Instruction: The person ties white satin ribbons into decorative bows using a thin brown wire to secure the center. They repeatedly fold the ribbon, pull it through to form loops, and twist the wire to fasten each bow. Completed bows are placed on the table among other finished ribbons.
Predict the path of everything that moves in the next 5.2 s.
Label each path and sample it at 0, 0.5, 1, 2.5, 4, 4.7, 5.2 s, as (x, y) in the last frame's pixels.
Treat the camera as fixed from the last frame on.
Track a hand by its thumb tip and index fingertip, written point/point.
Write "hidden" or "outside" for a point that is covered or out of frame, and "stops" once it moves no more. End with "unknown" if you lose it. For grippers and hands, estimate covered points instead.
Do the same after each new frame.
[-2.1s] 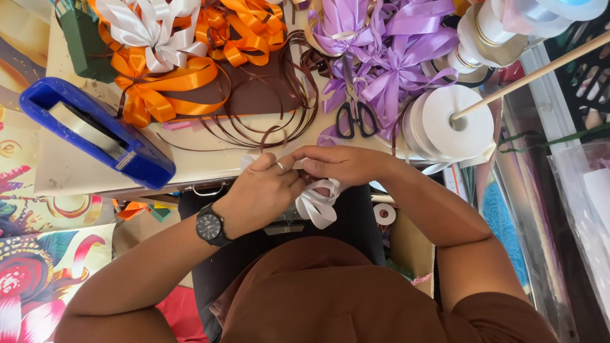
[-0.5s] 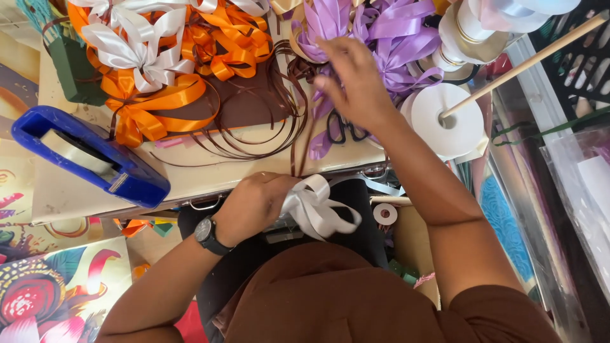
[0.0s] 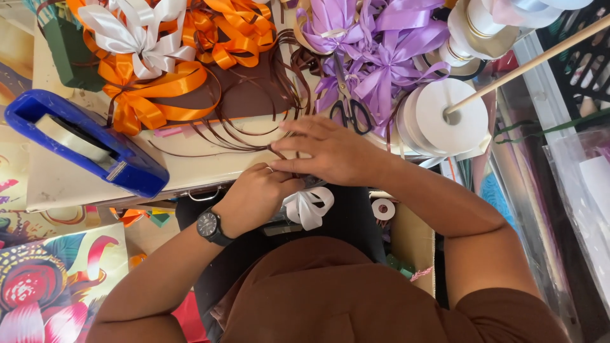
white satin ribbon bow: (305, 202) (313, 194) (317, 200) (313, 196) (296, 166) (305, 196) (293, 197)
thin brown tie strip: (300, 154) (296, 162) (279, 167) (283, 157) (272, 173) (293, 167) (289, 161)
left hand: (288, 184)/(297, 187) (289, 182)/(300, 181) (300, 186)/(299, 190) (298, 180)/(302, 189) (250, 181)/(259, 189) (295, 176)/(300, 183) (285, 162)/(291, 176)
right hand: (292, 162)/(279, 162) (304, 159)/(295, 150) (289, 172)/(281, 166) (325, 167)/(319, 150) (322, 161)/(309, 170) (293, 150)/(280, 151) (292, 162)/(296, 159)

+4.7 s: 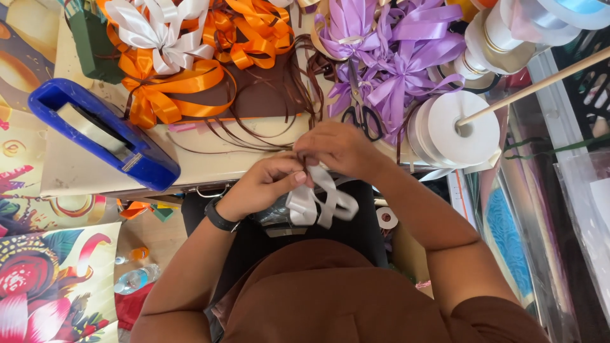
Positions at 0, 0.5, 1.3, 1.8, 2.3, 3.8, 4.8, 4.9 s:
white satin ribbon bow: (316, 195) (304, 196) (282, 166) (248, 30) (256, 53) stops
thin brown tie strip: (305, 166) (302, 160) (304, 170) (258, 37) (266, 55) stops
white satin ribbon length: hidden hidden (433, 173) (400, 192) (401, 187) (318, 177) (328, 172) (324, 171)
left hand: (306, 175)/(311, 183) (297, 161)/(302, 175) (263, 105)/(268, 118) (216, 36)/(188, 16) (249, 122)/(239, 107) (328, 176)/(326, 167) (329, 173)/(326, 165) (327, 170)/(323, 162)
right hand: (306, 150)/(293, 149) (305, 161)/(309, 159) (357, 180)/(350, 182) (335, 193)/(337, 184) (329, 191)/(332, 196) (329, 138)/(317, 135) (355, 145)/(354, 132) (337, 161)/(337, 147)

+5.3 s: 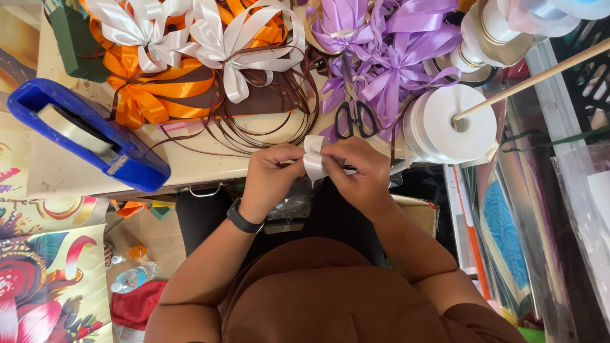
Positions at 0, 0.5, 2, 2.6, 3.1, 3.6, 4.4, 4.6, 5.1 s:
white satin ribbon length: (314, 159) (314, 173) (298, 160) (316, 148) (314, 156) (324, 172) (354, 143) (370, 126) (375, 124)
left hand: (318, 160)/(315, 155) (319, 177)/(317, 168) (251, 134)/(255, 131) (315, 164)/(314, 158) (327, 159)/(321, 154) (324, 172)/(322, 164) (357, 144)/(359, 138) (367, 134)/(367, 128) (370, 136)/(366, 133)
right hand: (323, 153)/(320, 148) (319, 170)/(323, 165) (381, 163)/(371, 150) (334, 149)/(336, 138) (326, 150)/(324, 143) (328, 167)/(330, 153) (389, 131)/(379, 123) (394, 129)/(388, 119) (393, 125)/(410, 105)

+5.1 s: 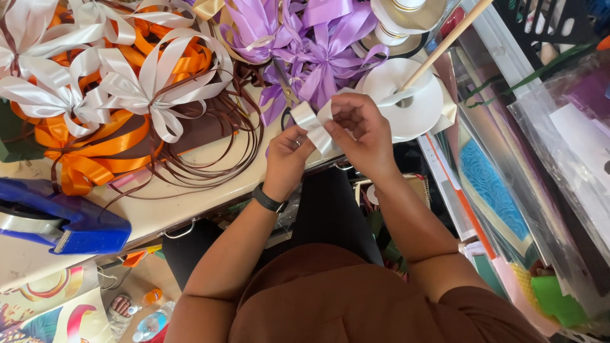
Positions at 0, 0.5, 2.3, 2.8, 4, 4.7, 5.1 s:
white satin ribbon length: (313, 126) (324, 151) (208, 205) (180, 197) (231, 186) (240, 175) (241, 177)
left hand: (317, 136)/(313, 134) (336, 149)/(330, 142) (211, 211)/(215, 200) (176, 198)/(176, 192) (223, 191)/(226, 188) (256, 186)/(252, 186) (255, 184)/(249, 172)
right hand: (328, 124)/(337, 100) (333, 149)/(335, 133) (278, 179)/(264, 197) (412, 119)/(351, 135) (257, 181)/(249, 173) (247, 176)/(249, 167) (256, 183)/(251, 178)

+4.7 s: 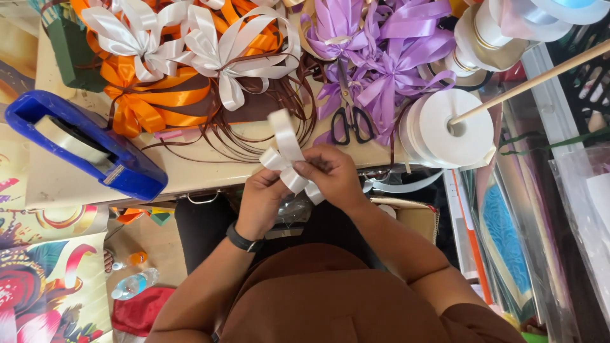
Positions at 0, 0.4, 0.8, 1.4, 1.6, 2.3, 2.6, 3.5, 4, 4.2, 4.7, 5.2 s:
white satin ribbon length: (288, 160) (291, 162) (292, 169) (295, 175) (272, 152) (228, 134) (315, 161) (321, 162) (324, 189) (321, 184) (270, 191) (244, 193)
left hand: (298, 175)/(294, 174) (302, 172)/(297, 160) (303, 175)/(297, 161) (304, 183)/(302, 175) (282, 160)/(280, 157) (246, 144)/(249, 143) (321, 175)/(325, 166) (332, 169)/(327, 160) (327, 193)/(324, 187) (323, 191)/(322, 183) (272, 198)/(277, 186) (242, 207)/(249, 191)
right hand: (297, 163)/(301, 155) (305, 171)/(301, 166) (307, 170)/(305, 166) (303, 178)/(306, 170) (314, 180)/(309, 183) (341, 182)/(342, 177) (353, 160)/(346, 150) (340, 167)/(335, 150) (330, 189)/(346, 183) (327, 185)/(335, 189) (428, 146)/(412, 133) (578, 180)/(576, 169)

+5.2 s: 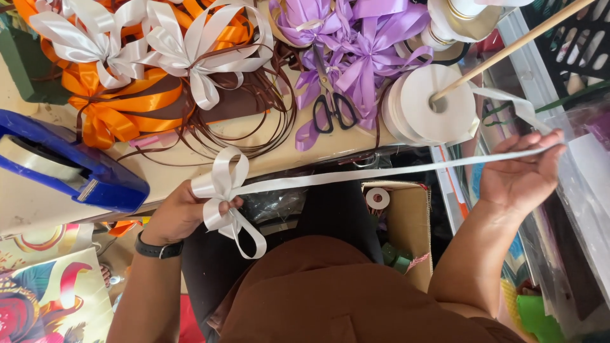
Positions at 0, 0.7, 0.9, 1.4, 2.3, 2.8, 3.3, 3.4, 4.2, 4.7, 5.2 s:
white satin ribbon length: (227, 195) (242, 178) (258, 188) (250, 176) (256, 177) (284, 164) (264, 169) (263, 171) (269, 179) (273, 171) (301, 171)
left hand: (226, 209)/(232, 192) (242, 187)/(245, 182) (262, 195)/(263, 187) (274, 182)/(266, 172) (269, 190)/(261, 181) (288, 176)/(284, 167) (269, 168)/(264, 159) (269, 169)/(263, 160) (274, 181)/(271, 177) (272, 178)/(269, 170) (305, 186)/(302, 180)
right hand: (558, 145)/(555, 134) (406, 307)/(383, 318) (289, 211)/(286, 210) (281, 182)/(263, 175) (271, 183)/(264, 179) (292, 168)/(299, 158) (332, 168)/(323, 177) (333, 163)/(326, 172) (470, 113)/(459, 104) (317, 234)/(322, 238) (311, 178)/(310, 181)

